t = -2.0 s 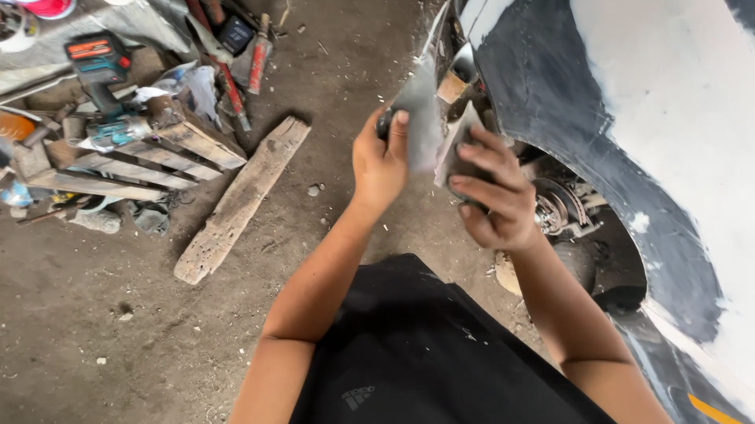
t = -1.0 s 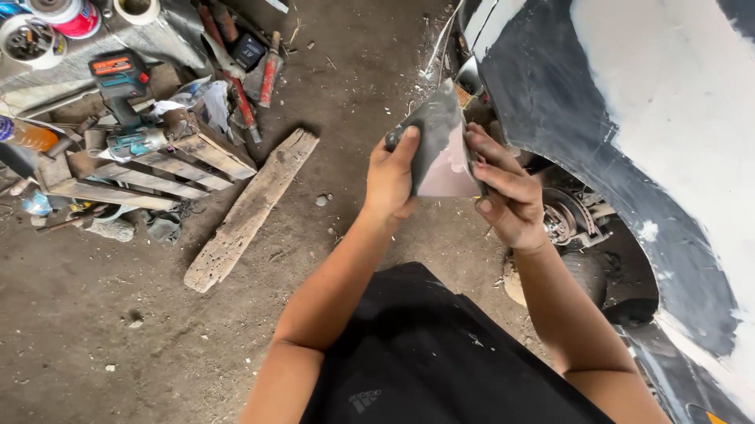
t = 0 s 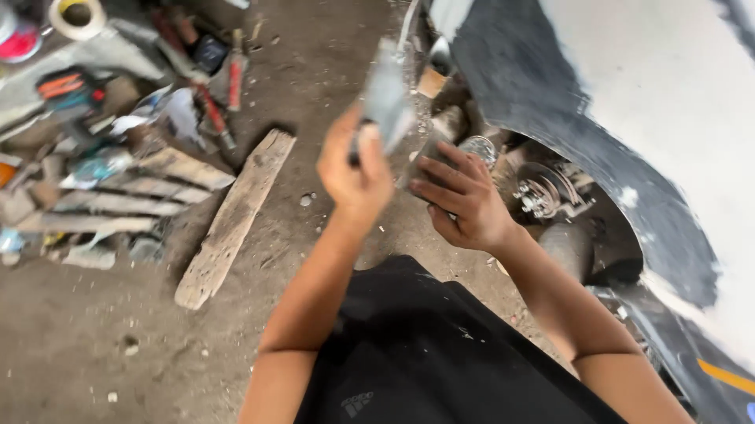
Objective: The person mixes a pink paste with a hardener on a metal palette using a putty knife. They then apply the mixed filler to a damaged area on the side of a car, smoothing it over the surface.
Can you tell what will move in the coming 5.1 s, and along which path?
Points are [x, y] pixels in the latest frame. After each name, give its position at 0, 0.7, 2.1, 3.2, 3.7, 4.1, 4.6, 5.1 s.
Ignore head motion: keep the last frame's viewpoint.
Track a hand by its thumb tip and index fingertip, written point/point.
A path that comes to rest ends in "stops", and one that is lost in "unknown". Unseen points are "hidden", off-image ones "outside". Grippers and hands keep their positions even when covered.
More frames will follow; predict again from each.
metal filler spreader blade: [385, 100] [436, 139] [532, 86] outside [498, 67] [516, 130] [636, 166] [666, 132]
metal filler spreader blade: [427, 168] [541, 115] [551, 39] outside outside [520, 14] [581, 111] [606, 131]
left hand: [373, 126]/[369, 104] [404, 121]/[412, 117] [510, 58]/[521, 63] outside outside outside [597, 76]/[593, 95] [616, 110]/[622, 122]
right hand: [440, 205]/[420, 187] [570, 149]/[555, 102] [544, 162]/[541, 138] [447, 6]/outside [511, 101]/[524, 91] [542, 178]/[538, 130] [654, 207]/[652, 178] [632, 148]/[655, 140]

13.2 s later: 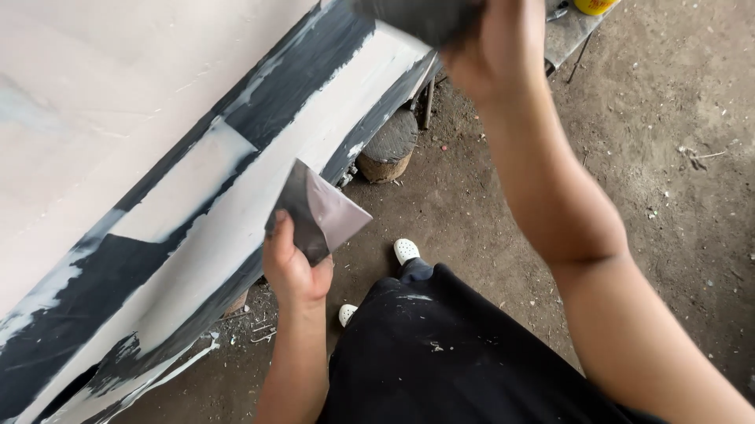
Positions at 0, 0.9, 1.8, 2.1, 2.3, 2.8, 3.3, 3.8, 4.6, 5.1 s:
metal filler spreader blade: hidden [350, 220] [318, 44] [314, 75] [311, 95] [284, 95] [249, 95] [271, 227] [295, 226] [237, 138]
metal filler spreader blade: [319, 212] [274, 216] [259, 253] [260, 256] [261, 261] [260, 269] [237, 279] [237, 254] [106, 291] [127, 330]
left hand: [286, 212]/[292, 192] [242, 230]/[237, 197] [205, 254]/[225, 226] [213, 255]/[232, 229] [215, 257]/[232, 231] [213, 265]/[229, 238] [189, 278]/[204, 252] [183, 263]/[201, 230] [43, 330]/[42, 280] [52, 359]/[81, 300]

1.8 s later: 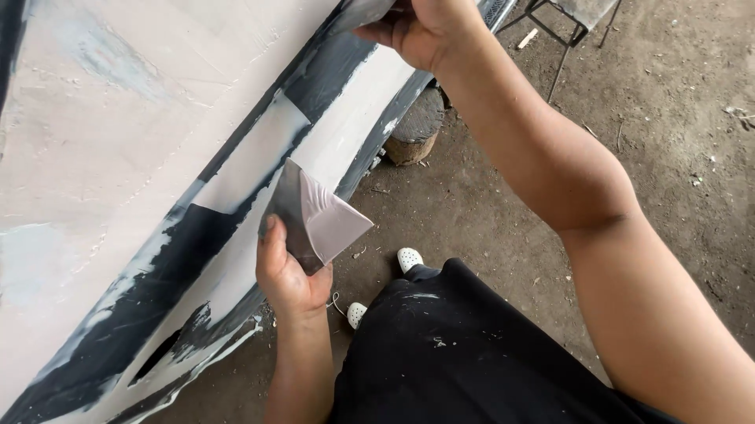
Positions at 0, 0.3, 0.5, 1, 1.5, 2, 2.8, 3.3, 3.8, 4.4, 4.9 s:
metal filler spreader blade: [360, 12] [357, 43] [356, 63] [332, 64] [303, 64] [336, 184] [348, 191] [292, 108] [272, 120] [246, 135] [241, 179]
metal filler spreader blade: [316, 218] [317, 221] [318, 226] [317, 234] [297, 243] [299, 218] [194, 249] [212, 286] [217, 302] [218, 321] [218, 330]
left hand: [270, 219]/[284, 194] [276, 220]/[290, 197] [278, 223]/[290, 199] [276, 231]/[287, 207] [256, 242]/[266, 219] [253, 226]/[265, 197] [149, 281]/[141, 241] [155, 309]/[170, 261] [163, 318]/[173, 273] [164, 337]/[183, 297] [168, 345]/[176, 314]

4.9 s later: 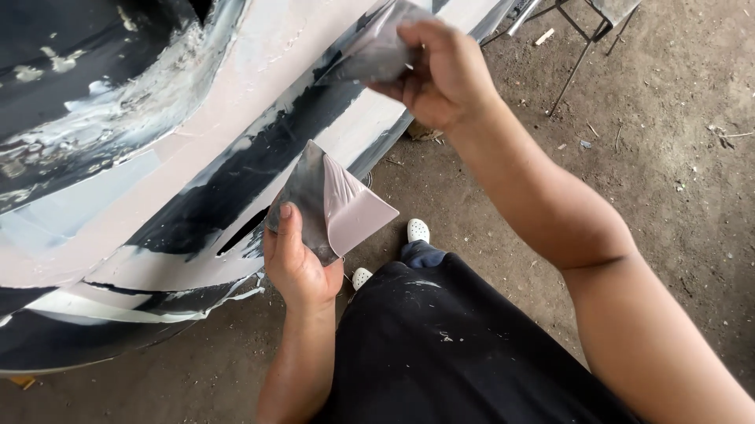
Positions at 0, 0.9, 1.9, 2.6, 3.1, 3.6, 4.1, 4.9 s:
metal filler spreader blade: [377, 49] [450, 198] [376, 108] [343, 92] [321, 81] [325, 174] [329, 273] [309, 225]
metal filler spreader blade: [328, 203] [379, 197] [275, 245] [248, 267] [235, 275] [230, 275] [257, 262] [97, 322]
left hand: [285, 206]/[287, 182] [348, 206]/[344, 181] [222, 260]/[229, 222] [190, 268]/[215, 228] [177, 274]/[197, 237] [175, 276]/[194, 241] [209, 273]/[217, 236] [21, 377]/[15, 315]
right hand: [409, 26]/[391, 32] [454, 212]/[430, 181] [415, 94]/[384, 76] unknown

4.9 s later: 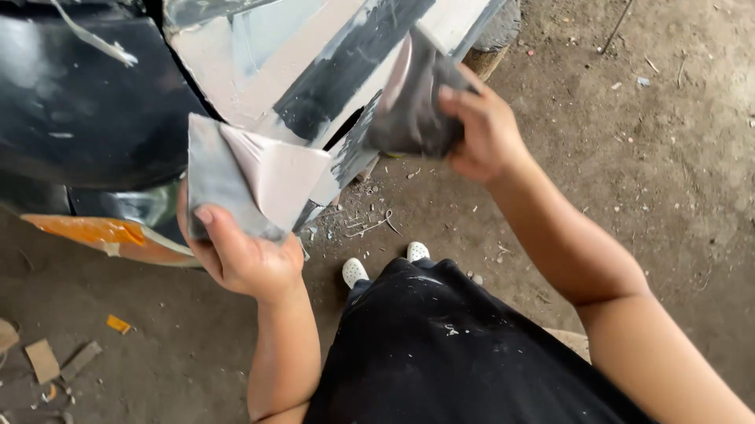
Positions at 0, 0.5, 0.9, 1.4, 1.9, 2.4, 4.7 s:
metal filler spreader blade: [415, 100] [382, 21] [387, 86] [394, 174] [408, 162] [421, 154] [347, 81]
metal filler spreader blade: [250, 179] [255, 200] [267, 199] [309, 163] [357, 144] [360, 147] [193, 229]
left hand: [207, 212]/[189, 171] [198, 216]/[207, 180] [211, 210]/[227, 173] [265, 164]/[280, 129] [339, 160]/[344, 130] [324, 145]/[336, 119] [136, 242]/[139, 208]
right hand: [441, 99]/[406, 65] outside unknown

